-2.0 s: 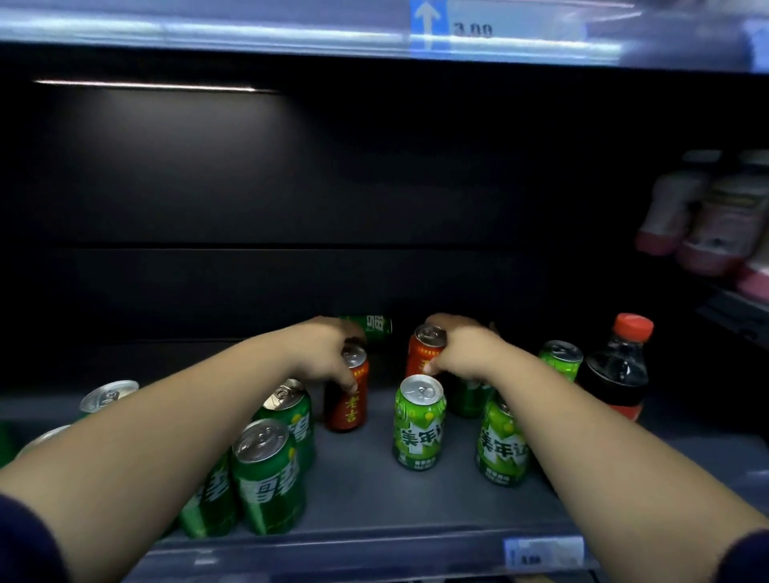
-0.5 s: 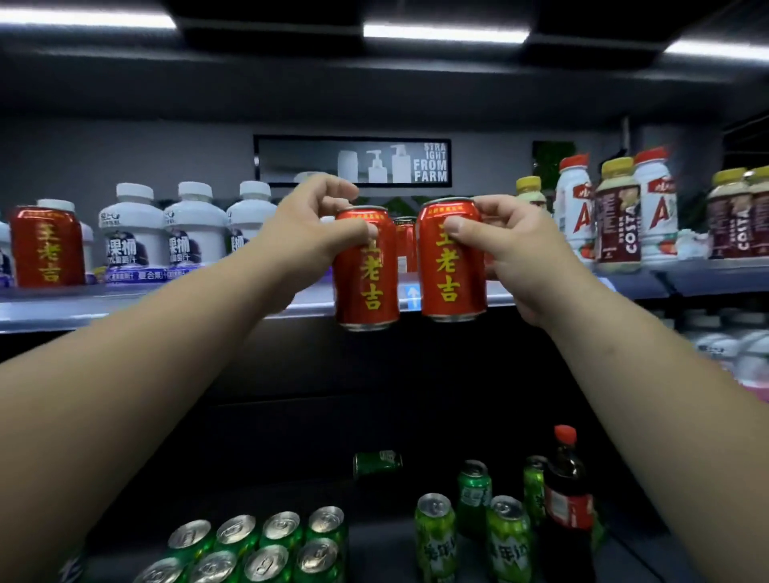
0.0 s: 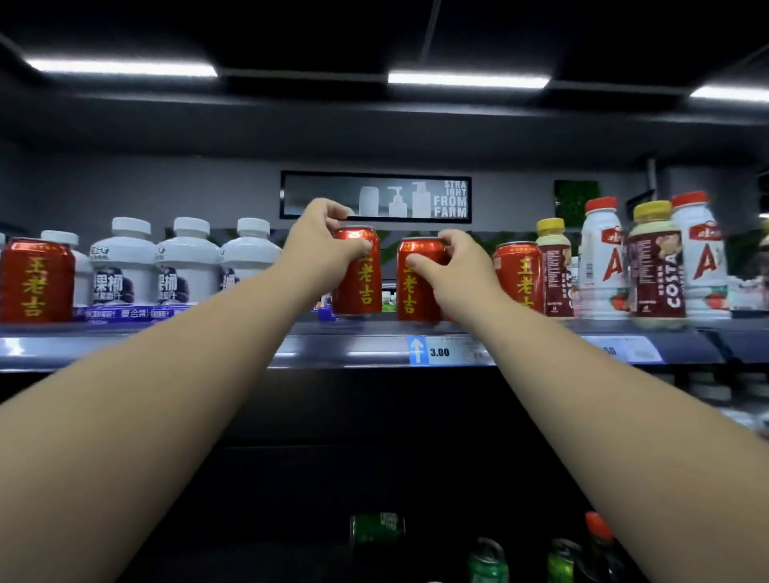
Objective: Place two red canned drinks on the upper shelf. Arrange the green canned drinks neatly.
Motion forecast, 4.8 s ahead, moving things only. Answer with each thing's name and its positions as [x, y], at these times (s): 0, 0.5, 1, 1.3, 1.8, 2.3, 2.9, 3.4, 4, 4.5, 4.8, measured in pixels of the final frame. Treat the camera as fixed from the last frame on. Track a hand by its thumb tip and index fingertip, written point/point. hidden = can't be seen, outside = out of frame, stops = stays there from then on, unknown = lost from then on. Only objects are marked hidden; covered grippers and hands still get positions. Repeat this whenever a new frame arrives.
green Sprite can: [377, 527] [377, 527] [377, 527] [377, 527] [377, 527] [383, 525] [390, 531] [384, 532] outside outside outside
left hand: [371, 235]/[349, 208] [384, 280]/[356, 227] [393, 471]/[392, 412] [366, 573]/[368, 523] [364, 558]/[367, 521] [366, 546]/[375, 509] [386, 543]/[388, 506] [380, 562]/[384, 505] outside outside outside
right hand: [410, 248]/[433, 230] [399, 282]/[433, 240] [434, 455]/[439, 406] outside/[422, 543] outside/[416, 554] outside [391, 571]/[415, 561] [369, 530]/[398, 488] outside outside outside

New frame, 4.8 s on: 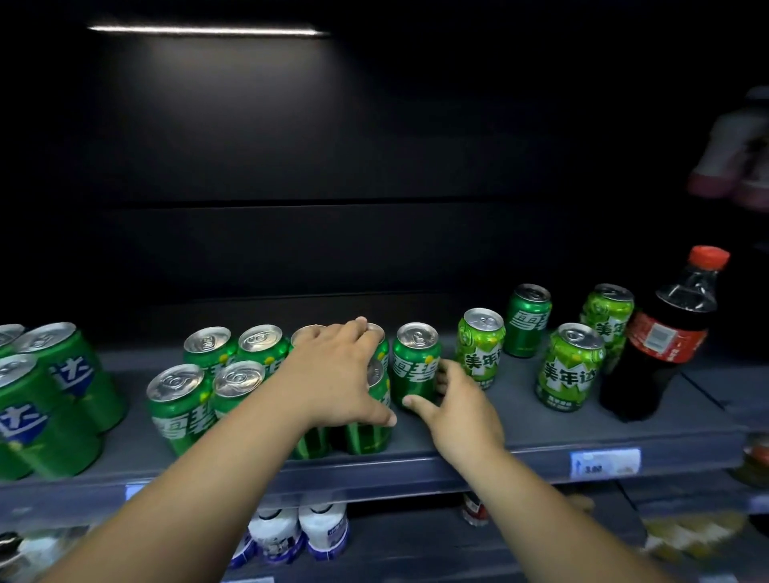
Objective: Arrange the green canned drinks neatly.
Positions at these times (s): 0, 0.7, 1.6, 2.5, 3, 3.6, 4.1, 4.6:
green Sprite can: [415, 364] [413, 344] [413, 344] [413, 344] [413, 344] [406, 338] [400, 340] [386, 341]
green Sprite can: [526, 320] [526, 320] [523, 314] [416, 396] [415, 395] [414, 396] [408, 399] [393, 399]
left hand: [397, 416]/[383, 322] [433, 391]/[389, 331] [549, 302]/[536, 273] [408, 424]/[401, 321] [393, 428]/[379, 320] [376, 433]/[373, 317] [373, 431]/[367, 318] [351, 433]/[348, 320]
right hand: [400, 397]/[430, 364] [441, 386]/[464, 357] [568, 400]/[597, 327] [421, 419]/[431, 363] [413, 424]/[426, 369] [404, 438]/[421, 310] [398, 432]/[412, 315] [377, 434]/[395, 318]

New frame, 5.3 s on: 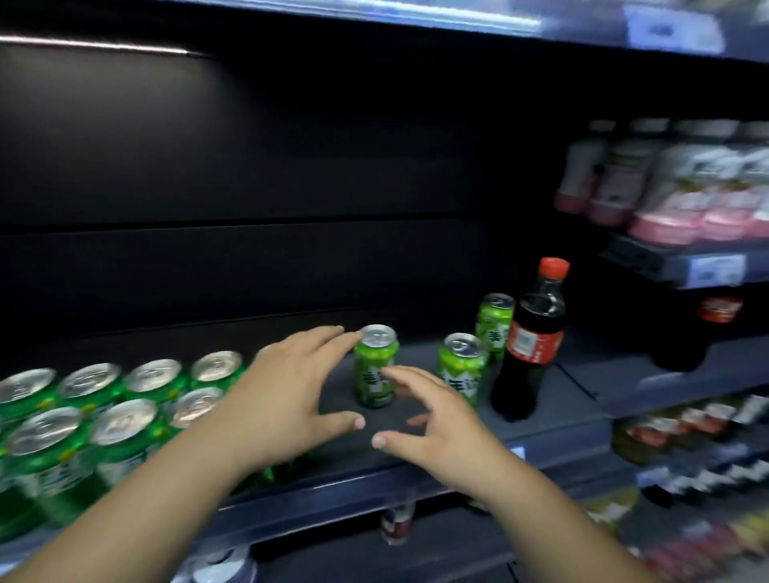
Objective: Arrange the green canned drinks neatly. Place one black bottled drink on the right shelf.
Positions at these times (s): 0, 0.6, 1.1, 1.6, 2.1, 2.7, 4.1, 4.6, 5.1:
Coca-Cola bottle: [531, 341] [531, 339] [550, 341] [591, 324] [589, 320] [583, 316] [633, 307] [609, 298] [579, 303]
left hand: [371, 425]/[366, 330] [578, 367]/[535, 298] [593, 360]/[568, 311] [581, 424]/[546, 401] [583, 428]/[547, 395] [588, 410]/[549, 380] [547, 366]/[552, 351] stops
right hand: [373, 436]/[379, 364] [534, 387]/[549, 344] [560, 384]/[558, 332] [609, 366]/[613, 311] [602, 356]/[610, 314] [596, 356]/[589, 316] [629, 335]/[640, 323] [602, 326]/[615, 300] [586, 341]/[596, 301]

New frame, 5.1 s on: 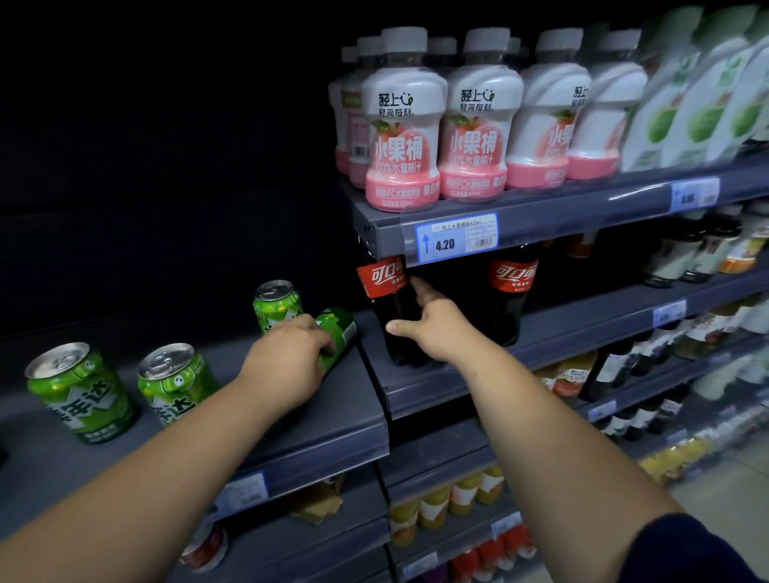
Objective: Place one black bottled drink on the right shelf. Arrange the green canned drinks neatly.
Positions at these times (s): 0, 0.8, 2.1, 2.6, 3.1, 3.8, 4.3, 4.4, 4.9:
Coca-Cola bottle: [387, 281] [369, 288] [456, 316] [420, 296] [436, 298] stops
left hand: [318, 361]/[335, 346] [317, 363]/[335, 348] [318, 361]/[335, 348] [316, 361]/[334, 349] [317, 376]/[327, 357] [327, 390]/[323, 362] [123, 408]/[129, 385] [68, 423]/[53, 391] [108, 414]/[75, 376]
right hand: [384, 327]/[409, 275] [371, 325]/[381, 277] [408, 339]/[444, 320] [397, 332]/[425, 301] [417, 334]/[448, 299] [430, 341]/[469, 308] [237, 417]/[240, 377] [190, 421]/[196, 368] [157, 425]/[188, 366]

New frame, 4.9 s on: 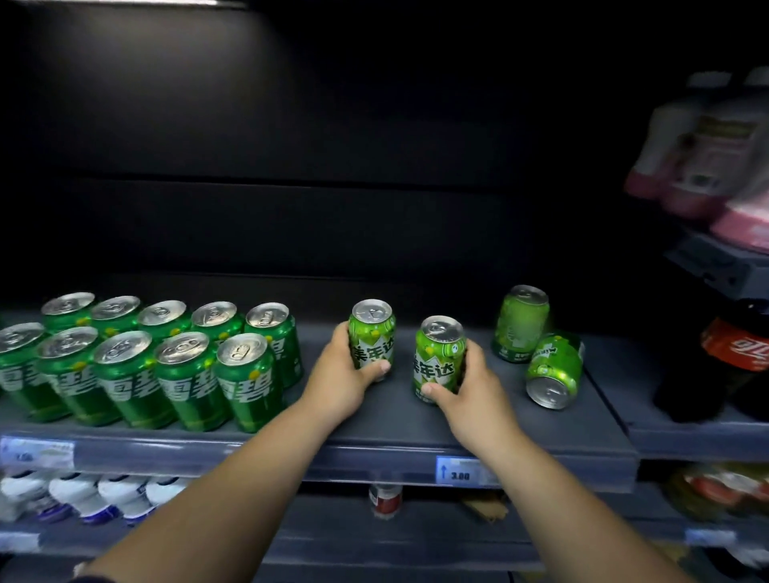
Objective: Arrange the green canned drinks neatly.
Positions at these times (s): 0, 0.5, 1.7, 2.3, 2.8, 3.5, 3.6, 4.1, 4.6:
lime-green Mirinda can: [439, 358] [417, 352] [417, 338] stops
lime-green Mirinda can: [520, 323] [520, 323] [520, 323] [523, 323] [512, 358] [432, 396] [412, 394] [367, 392] [365, 389]
lime-green Mirinda can: [554, 370] [554, 370] [553, 371] [577, 368] [592, 374] [488, 396] [467, 396] [424, 393] [422, 391]
left hand: [388, 365]/[366, 326] [372, 391]/[361, 342] [501, 372]/[482, 315] [537, 341]/[509, 301] [522, 381]/[498, 333] [435, 424]/[423, 367] [418, 422]/[406, 364] [374, 425]/[358, 357] [389, 440]/[342, 321]
right hand: [424, 386]/[450, 343] [402, 384]/[432, 336] [552, 372]/[586, 352] [574, 384]/[591, 349] [596, 365]/[607, 334] [482, 419]/[508, 357] [464, 420]/[487, 357] [416, 411]/[437, 359] [385, 430]/[435, 325]

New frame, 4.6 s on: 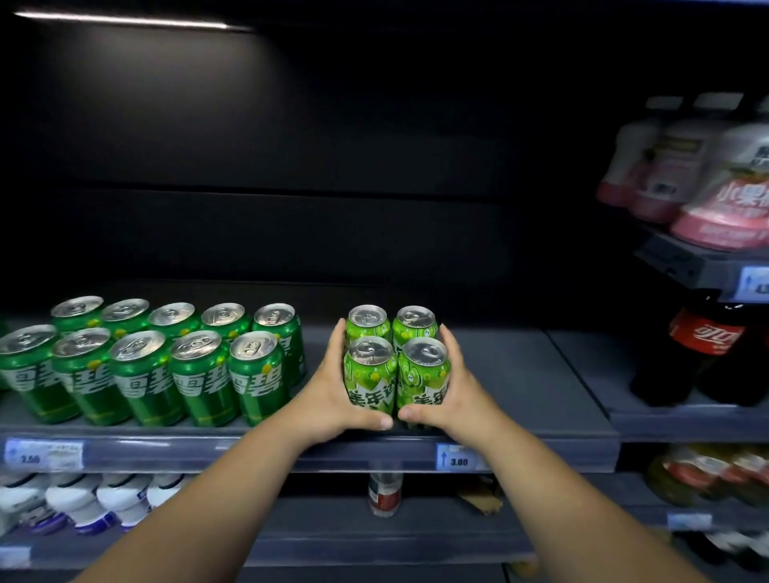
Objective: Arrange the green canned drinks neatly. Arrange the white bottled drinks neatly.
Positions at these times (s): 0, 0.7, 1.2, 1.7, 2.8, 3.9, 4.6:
lime-green Mirinda can: [368, 329] [368, 330] [368, 330] [378, 349] hidden hidden hidden
lime-green Mirinda can: [415, 329] [415, 330] [416, 330] [432, 343] hidden hidden hidden
lime-green Mirinda can: [370, 381] [369, 380] [368, 381] [379, 412] hidden hidden hidden
lime-green Mirinda can: [423, 382] [422, 381] [422, 383] [435, 408] hidden hidden hidden
left hand: [394, 428]/[345, 320] [395, 425]/[357, 323] [396, 421]/[354, 318] [407, 318]/[408, 266] outside outside outside
right hand: [391, 418]/[433, 322] [391, 418]/[430, 328] [395, 417]/[435, 330] [466, 328]/[460, 266] outside outside outside

